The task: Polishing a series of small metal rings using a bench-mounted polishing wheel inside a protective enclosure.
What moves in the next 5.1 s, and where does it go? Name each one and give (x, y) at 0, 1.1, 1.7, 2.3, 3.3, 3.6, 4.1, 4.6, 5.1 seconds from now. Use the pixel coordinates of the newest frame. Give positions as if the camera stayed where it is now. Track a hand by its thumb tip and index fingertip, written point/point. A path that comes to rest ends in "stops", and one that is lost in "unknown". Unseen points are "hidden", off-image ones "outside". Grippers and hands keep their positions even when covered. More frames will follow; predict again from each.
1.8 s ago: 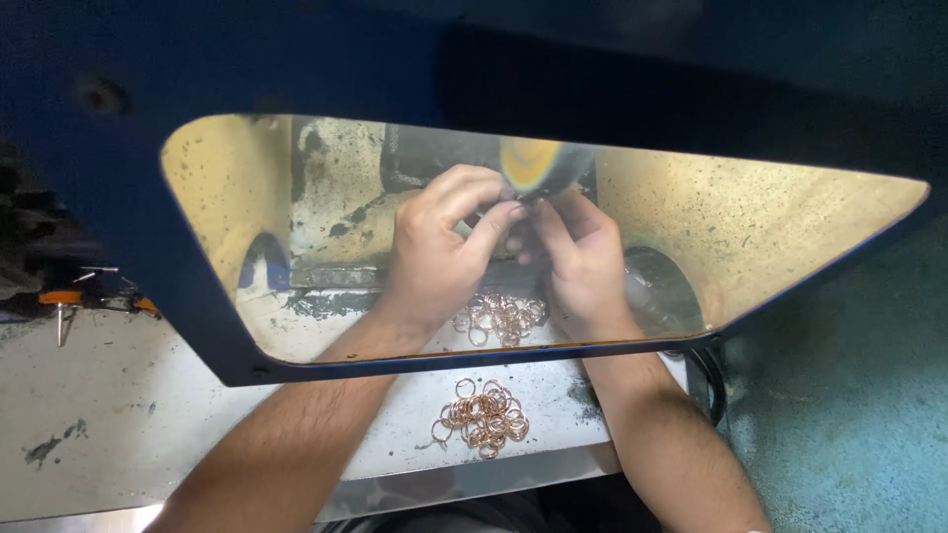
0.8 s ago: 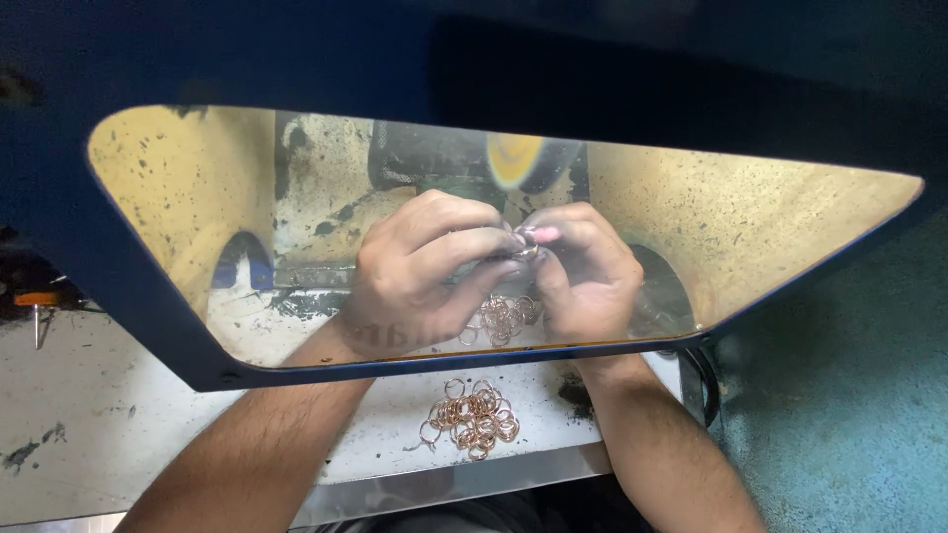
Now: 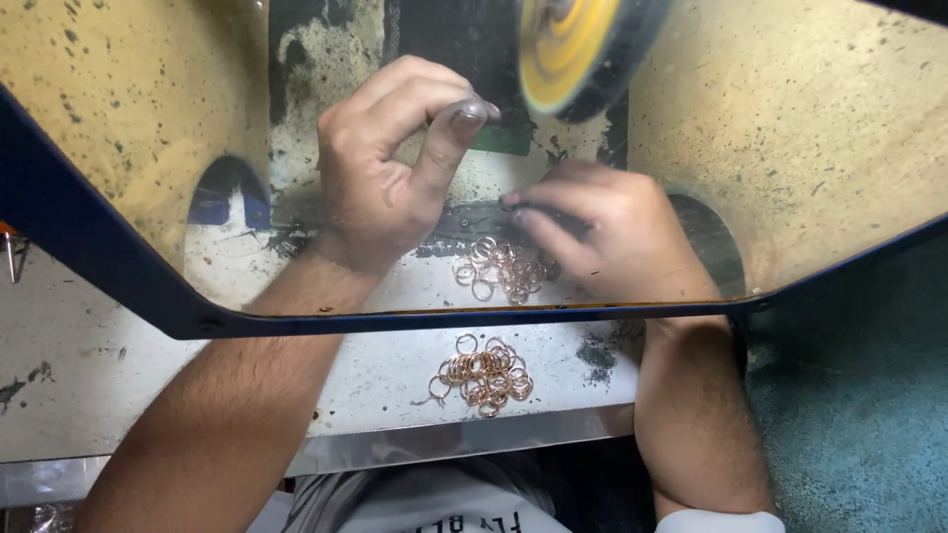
small rose-gold ring: (508, 209) hidden (449, 328) stops
left hand: (477, 108)/(487, 121) (483, 104)/(481, 126) (541, 185)/(531, 163) (533, 175)/(526, 156) (538, 184)/(524, 159) (533, 192)/(523, 181) (525, 187)/(527, 173) (525, 183)/(524, 163) (529, 190)/(539, 165)
right hand: (514, 216)/(510, 203) (449, 330)/(446, 321) (543, 173)/(562, 160) (544, 181)/(562, 165) (545, 182)/(558, 170) (542, 182)/(550, 163) (542, 180)/(543, 167) (541, 181)/(547, 168) (546, 182)/(550, 170)

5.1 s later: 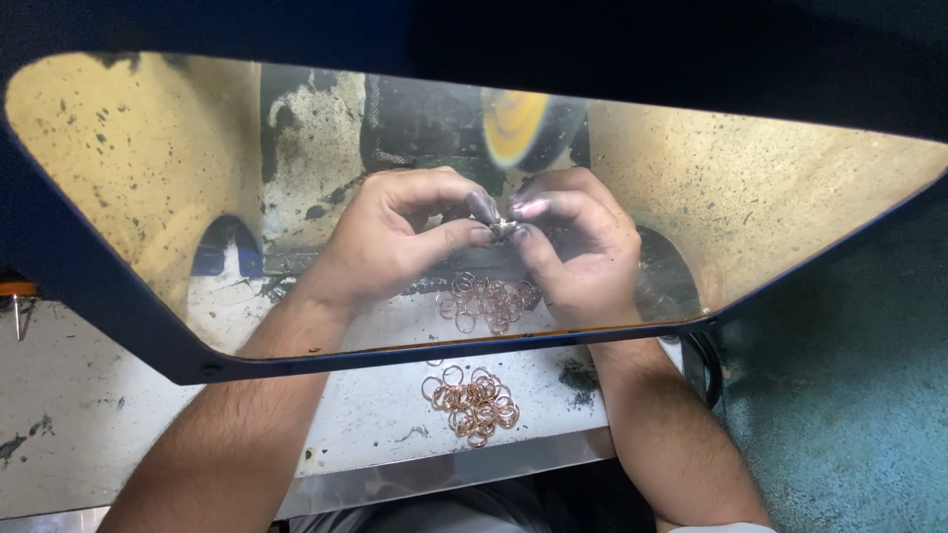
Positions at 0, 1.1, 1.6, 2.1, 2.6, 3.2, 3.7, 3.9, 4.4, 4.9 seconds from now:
left hand: (498, 229)/(504, 207) (510, 234)/(501, 229) (489, 223)/(505, 220) stops

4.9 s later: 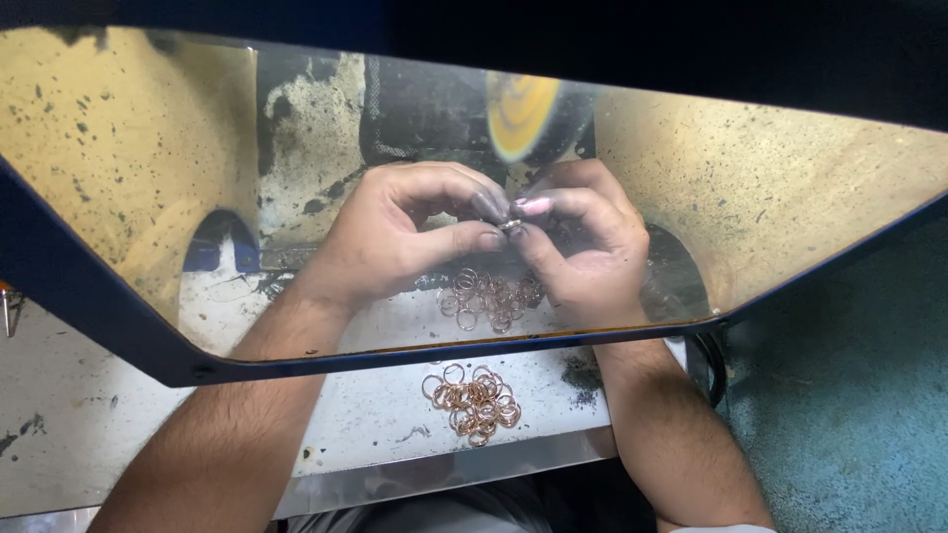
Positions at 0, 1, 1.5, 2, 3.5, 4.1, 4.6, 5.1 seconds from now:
small rose-gold ring: (510, 227) (510, 226) (511, 227) (510, 177) (504, 164) (515, 169) (520, 177) (524, 191)
left hand: (504, 238)/(505, 215) (502, 243)/(500, 191) (505, 238)/(500, 213) (499, 175)/(509, 169) (498, 172)/(510, 174) (507, 174)/(519, 176) (514, 181)/(528, 186) (517, 196)/(533, 194)
right hand: (513, 224)/(523, 206) (515, 221)/(524, 208) (517, 224)/(525, 210) (512, 181)/(507, 178) (505, 171)/(507, 174) (516, 171)/(512, 181) (522, 191)/(519, 188) (524, 203)/(531, 197)

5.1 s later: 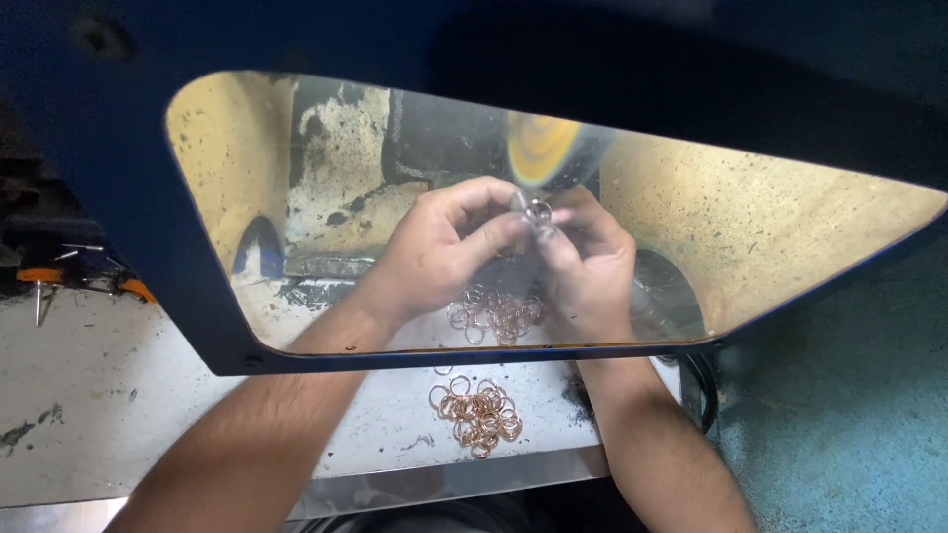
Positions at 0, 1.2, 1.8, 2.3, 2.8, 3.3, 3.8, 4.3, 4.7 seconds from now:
small rose-gold ring: (538, 213) (522, 216) (524, 193) (532, 200) (522, 196) (531, 219) (525, 218) (503, 216) (497, 234)
left hand: (533, 217)/(547, 216) (517, 224)/(521, 226) (518, 192)/(522, 188) (525, 202)/(531, 196) (513, 188)/(523, 185) (527, 227)/(528, 222) (519, 229)/(520, 232) (502, 221)/(499, 226) (497, 235)/(497, 242)
right hand: (536, 225)/(542, 219) (531, 225)/(530, 203) (527, 192)/(517, 189) (531, 212)/(536, 206) (526, 198)/(527, 194) (529, 233)/(526, 230) (533, 233)/(523, 229) (499, 224)/(501, 206) (493, 221)/(508, 185)

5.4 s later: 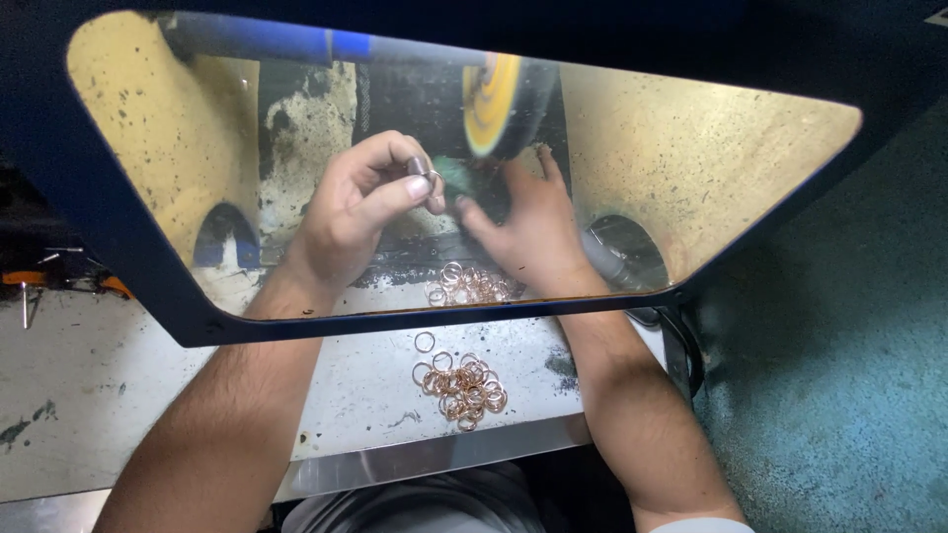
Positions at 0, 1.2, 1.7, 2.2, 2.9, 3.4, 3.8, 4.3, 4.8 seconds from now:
small rose-gold ring: (425, 342) (425, 342) (408, 374) (408, 385) stops
small rose-gold ring: (432, 184) (412, 156) (415, 156) (466, 177) (490, 168) (483, 182) (485, 168) (484, 180) (473, 174)
left hand: (431, 185)/(438, 198) (405, 157)/(409, 162) (407, 158)/(414, 163) (464, 186)/(466, 186) (495, 175)/(491, 180) (480, 202)/(475, 184) (478, 171)/(486, 172) (481, 187)/(473, 178) (469, 181)/(468, 176)
right hand: (460, 196)/(481, 171) (475, 279)/(460, 279) (412, 368)/(433, 378) (467, 205)/(473, 178) (496, 169)/(485, 173) (486, 178)/(487, 171) (487, 174)/(477, 169) (492, 173)/(492, 167) (465, 180)/(467, 172)

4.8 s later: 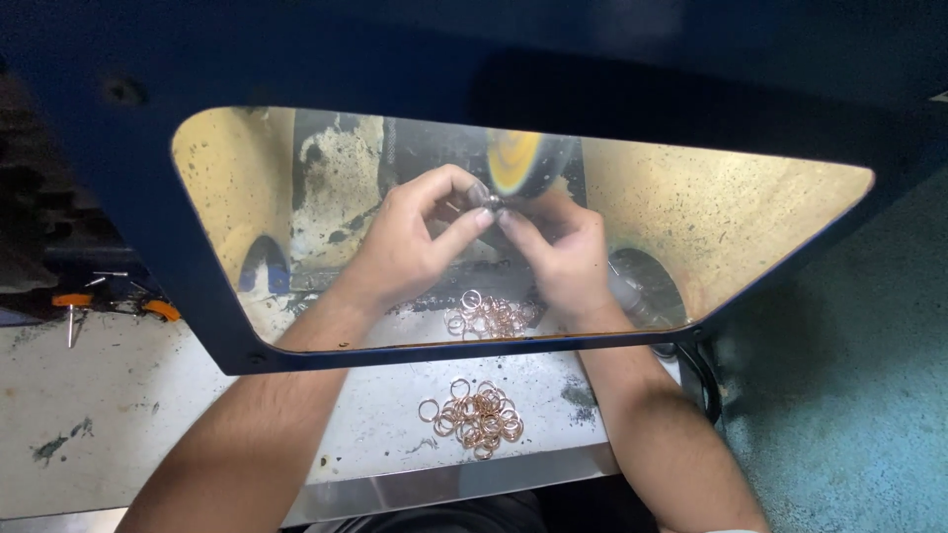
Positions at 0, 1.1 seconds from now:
left hand: (493, 214)/(491, 209) (504, 198)/(510, 199)
right hand: (488, 212)/(490, 204) (511, 205)/(504, 204)

